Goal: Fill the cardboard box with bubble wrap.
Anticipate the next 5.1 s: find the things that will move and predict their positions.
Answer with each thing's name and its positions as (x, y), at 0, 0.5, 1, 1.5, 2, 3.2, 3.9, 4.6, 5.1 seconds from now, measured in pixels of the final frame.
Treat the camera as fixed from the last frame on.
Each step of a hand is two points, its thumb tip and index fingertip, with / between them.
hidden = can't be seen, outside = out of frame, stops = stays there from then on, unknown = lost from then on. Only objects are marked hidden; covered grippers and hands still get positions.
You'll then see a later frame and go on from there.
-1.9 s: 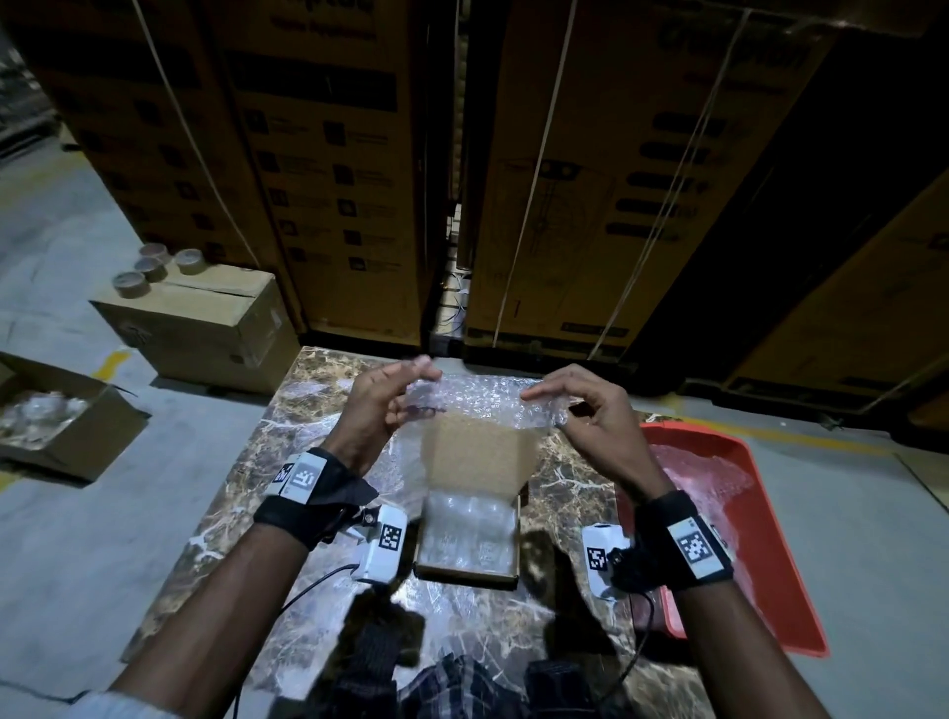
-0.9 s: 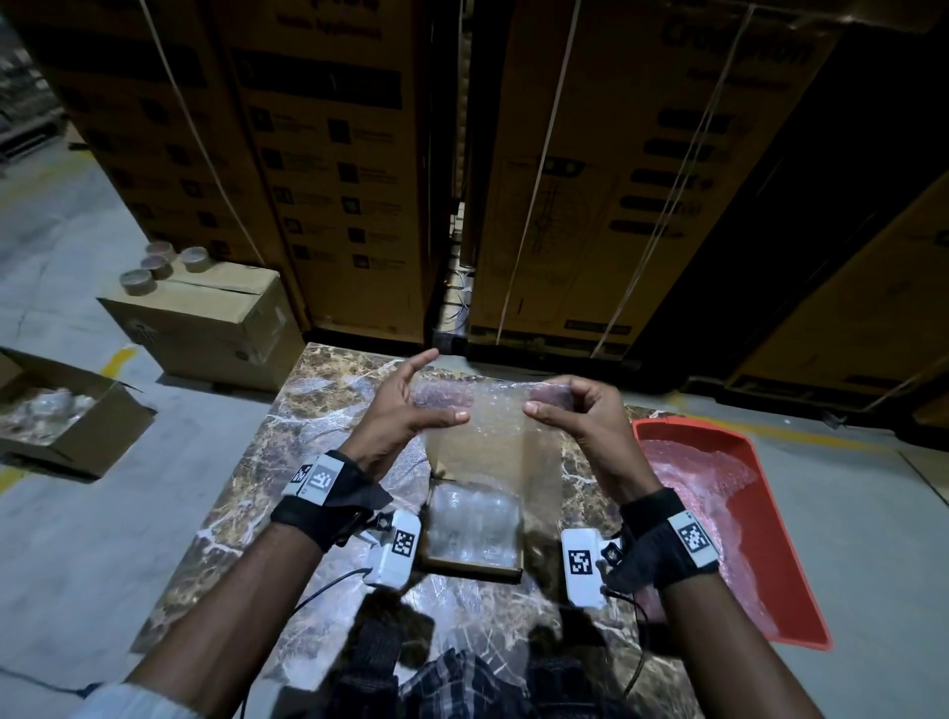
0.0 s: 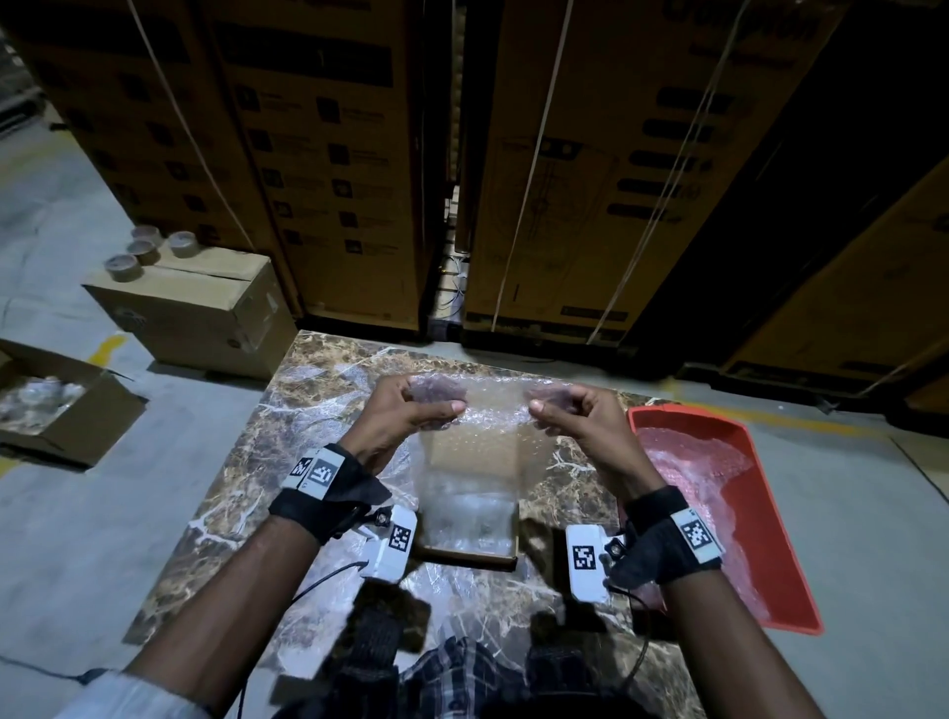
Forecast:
small bubble wrap sheet: (483, 424) (488, 428) (494, 416) (498, 417) (501, 412) (492, 408) (535, 407) (518, 403) (505, 400)
left hand: (457, 412)/(454, 396) (436, 409)/(450, 393) (441, 400)/(463, 395) (458, 413)/(464, 388) (469, 405)/(457, 373) (480, 383)/(481, 399) (507, 446)/(505, 423) (493, 396)/(503, 401) (451, 384)/(462, 357)
right hand: (536, 409)/(533, 396) (553, 411)/(539, 390) (571, 408)/(554, 409) (548, 410)/(548, 398) (561, 391)/(562, 374) (505, 409)/(515, 400) (565, 342)/(562, 345) (553, 395)/(560, 374) (577, 397)/(562, 379)

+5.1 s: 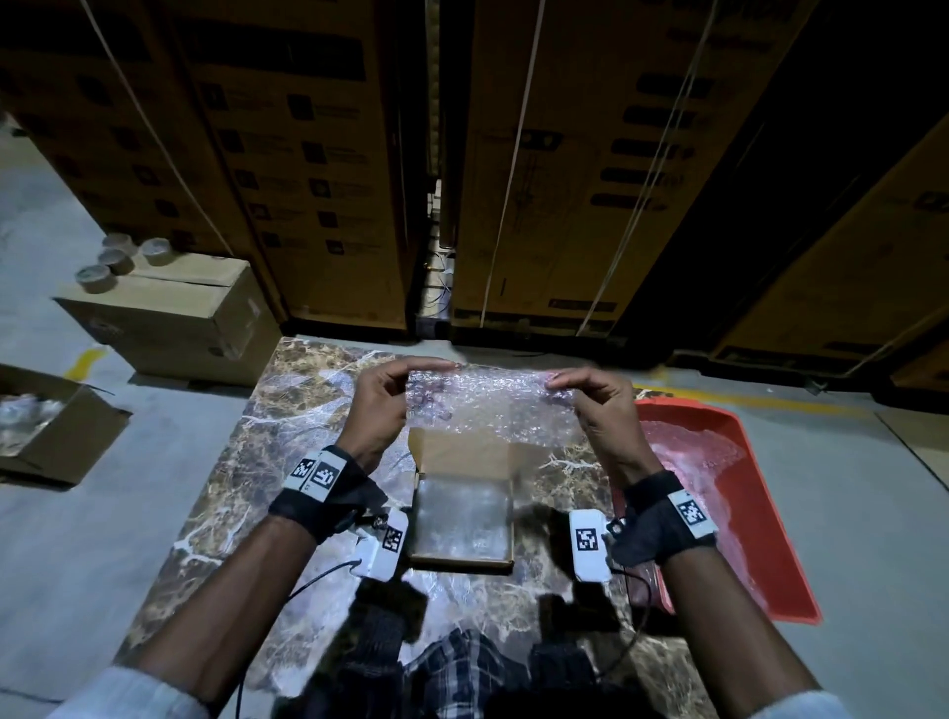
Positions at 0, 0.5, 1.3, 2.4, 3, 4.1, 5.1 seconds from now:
small bubble wrap sheet: (492, 406) (502, 417) (510, 392) (496, 409) (496, 433) (494, 415) (488, 431)
left hand: (435, 392)/(445, 364) (422, 400)/(454, 397) (479, 401)/(464, 393) (472, 431)/(475, 426) (414, 422)/(465, 404) (472, 422)/(468, 424) (470, 421)/(465, 416)
right hand: (566, 399)/(550, 382) (574, 379)/(553, 387) (552, 375)/(562, 339) (531, 427)/(531, 414) (553, 421)/(533, 408) (531, 412)/(540, 375) (522, 432)/(528, 413)

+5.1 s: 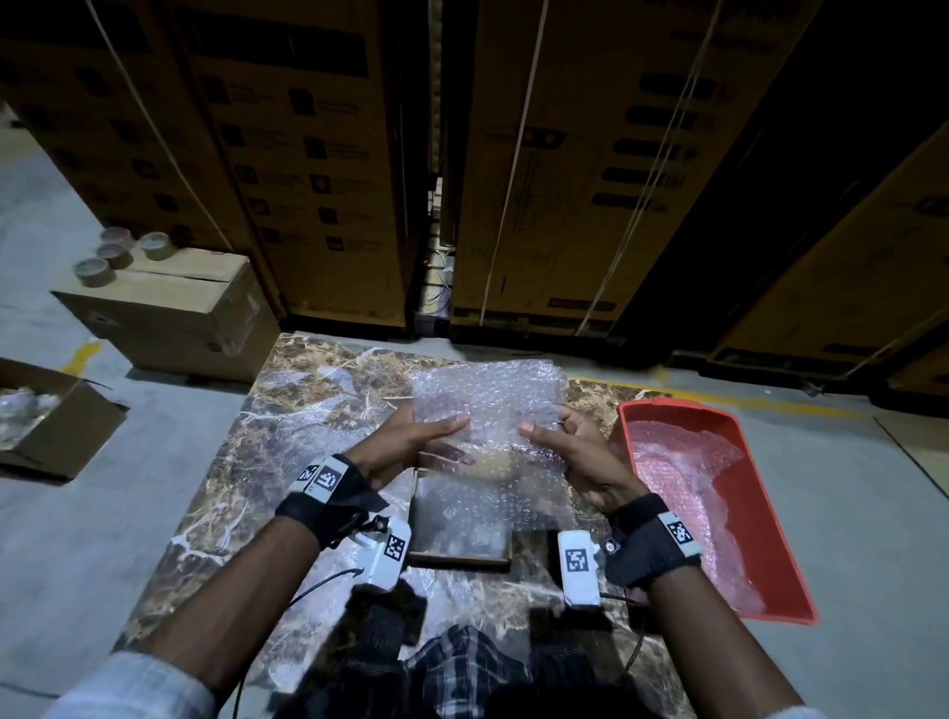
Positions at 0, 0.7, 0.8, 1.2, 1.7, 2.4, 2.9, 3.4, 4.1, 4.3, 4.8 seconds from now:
small bubble wrap sheet: (488, 430) (491, 427) (490, 434) (491, 437) (488, 440) (481, 419) (478, 430) (460, 492) (462, 504) stops
left hand: (470, 420)/(465, 414) (455, 428)/(466, 420) (454, 428)/(469, 417) (399, 454)/(456, 434) (415, 404)/(448, 412) (448, 419)/(441, 418) (460, 425)/(434, 418) (437, 501)/(431, 456) (431, 511)/(421, 470) (426, 496)/(418, 462) (444, 522)/(450, 487)
right hand: (522, 431)/(528, 412) (527, 442)/(523, 410) (531, 437)/(526, 423) (533, 439)/(534, 435) (533, 424)/(533, 434) (544, 405)/(531, 389) (515, 433)/(545, 410) (490, 509)/(516, 476) (485, 516)/(517, 490) (493, 511)/(520, 492) (465, 530)/(479, 485)

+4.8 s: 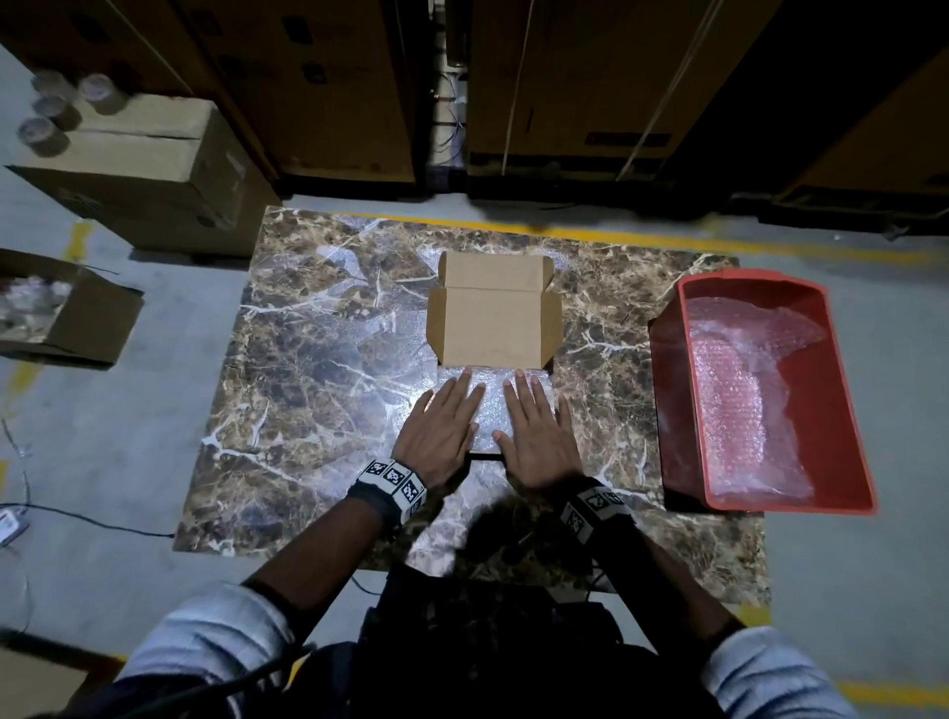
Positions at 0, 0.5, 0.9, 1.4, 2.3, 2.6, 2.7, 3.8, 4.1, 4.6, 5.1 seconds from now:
small bubble wrap sheet: (491, 406) (492, 406) (491, 409) (490, 408) (490, 411) (491, 410) (490, 410) (489, 428) stops
left hand: (474, 423)/(478, 385) (469, 441)/(473, 414) (464, 424)/(472, 380) (459, 443)/(462, 378) (443, 421)/(442, 380) (448, 424)/(441, 374) (448, 427)/(440, 374) (584, 367)/(571, 327) (640, 352)/(626, 314) (632, 361)/(615, 335) (639, 371)/(624, 345)
right hand: (497, 429)/(510, 381) (488, 455)/(505, 410) (494, 430)/(512, 387) (504, 447)/(510, 383) (540, 436)/(541, 382) (539, 440)/(540, 378) (535, 445)/(539, 375) (648, 341)/(662, 319) (739, 372)/(758, 380) (700, 415)/(727, 398) (734, 399)/(741, 401)

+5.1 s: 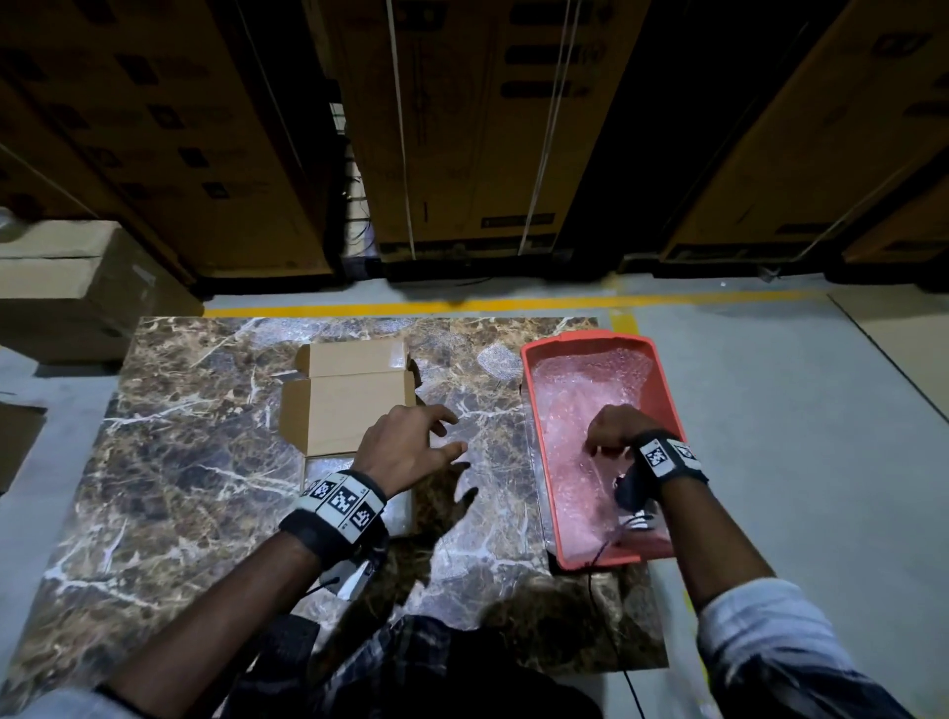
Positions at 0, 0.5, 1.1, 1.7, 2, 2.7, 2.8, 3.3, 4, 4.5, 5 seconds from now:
large bubble wrap sheet: (590, 442) (516, 465) (366, 493) (282, 428) (263, 438) (291, 445) (287, 450) (253, 450) (213, 450) (242, 444) (239, 413)
left hand: (466, 441)/(457, 417) (495, 420)/(512, 440) (312, 385)/(322, 404) (218, 371)/(225, 367) (179, 339)/(236, 341) (242, 397)/(263, 397) (247, 420)/(257, 405) (216, 433)/(215, 421) (150, 414)/(176, 398) (131, 416)/(210, 352) (192, 384)/(161, 293)
right hand: (586, 452)/(593, 454) (560, 422)/(574, 444) (387, 427)/(416, 431) (373, 406)/(390, 366) (353, 382)/(353, 391) (371, 452)/(396, 401) (375, 442)/(399, 399) (388, 425)/(405, 402) (375, 426)/(357, 407) (416, 430)/(388, 357) (393, 355)/(409, 309)

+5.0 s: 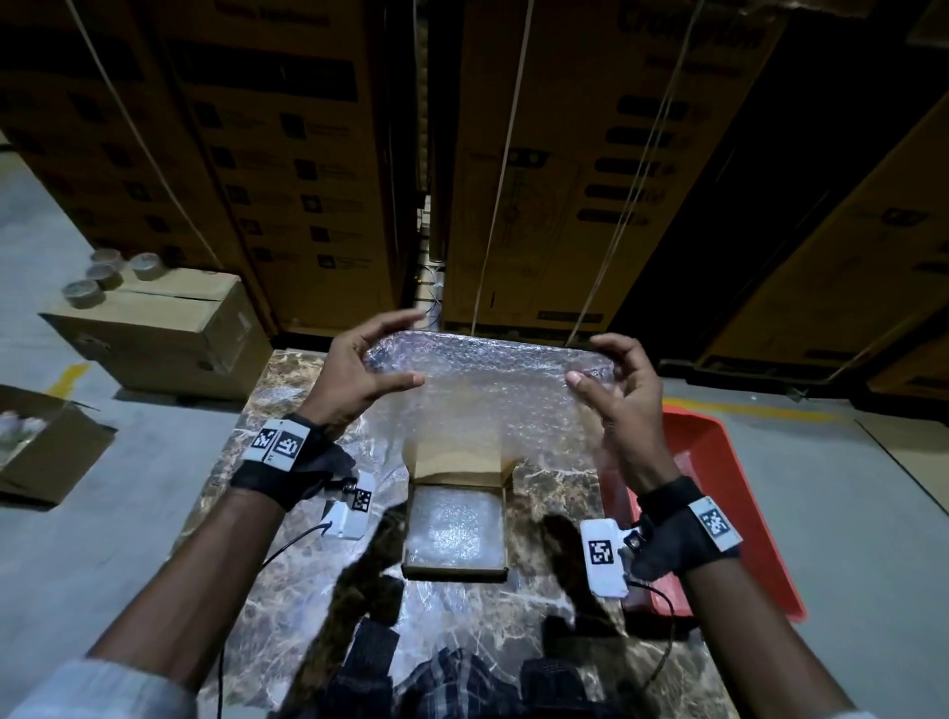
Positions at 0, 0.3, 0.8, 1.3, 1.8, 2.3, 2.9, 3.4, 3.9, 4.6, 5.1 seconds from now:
large bubble wrap sheet: (489, 396) (484, 401) (478, 411) (498, 416) (500, 418) (506, 422) (512, 408) (528, 410) (532, 415) (513, 416) (494, 426)
left hand: (424, 381)/(416, 315) (414, 378)/(413, 353) (410, 368)/(413, 362) (430, 394)/(429, 392) (398, 352)/(431, 365) (417, 369)/(422, 366) (419, 394)/(423, 389) (473, 417)/(445, 344) (439, 362)/(433, 344) (443, 409)/(440, 404) (440, 408)/(421, 374)
right hand: (571, 379)/(588, 348) (568, 370)/(578, 335) (541, 404)/(539, 393) (560, 383)/(567, 376) (576, 389)/(563, 388) (592, 386)/(578, 380) (595, 387)/(584, 383) (603, 385)/(585, 390) (609, 389)/(593, 384) (601, 378)/(590, 398) (558, 457)/(584, 413)

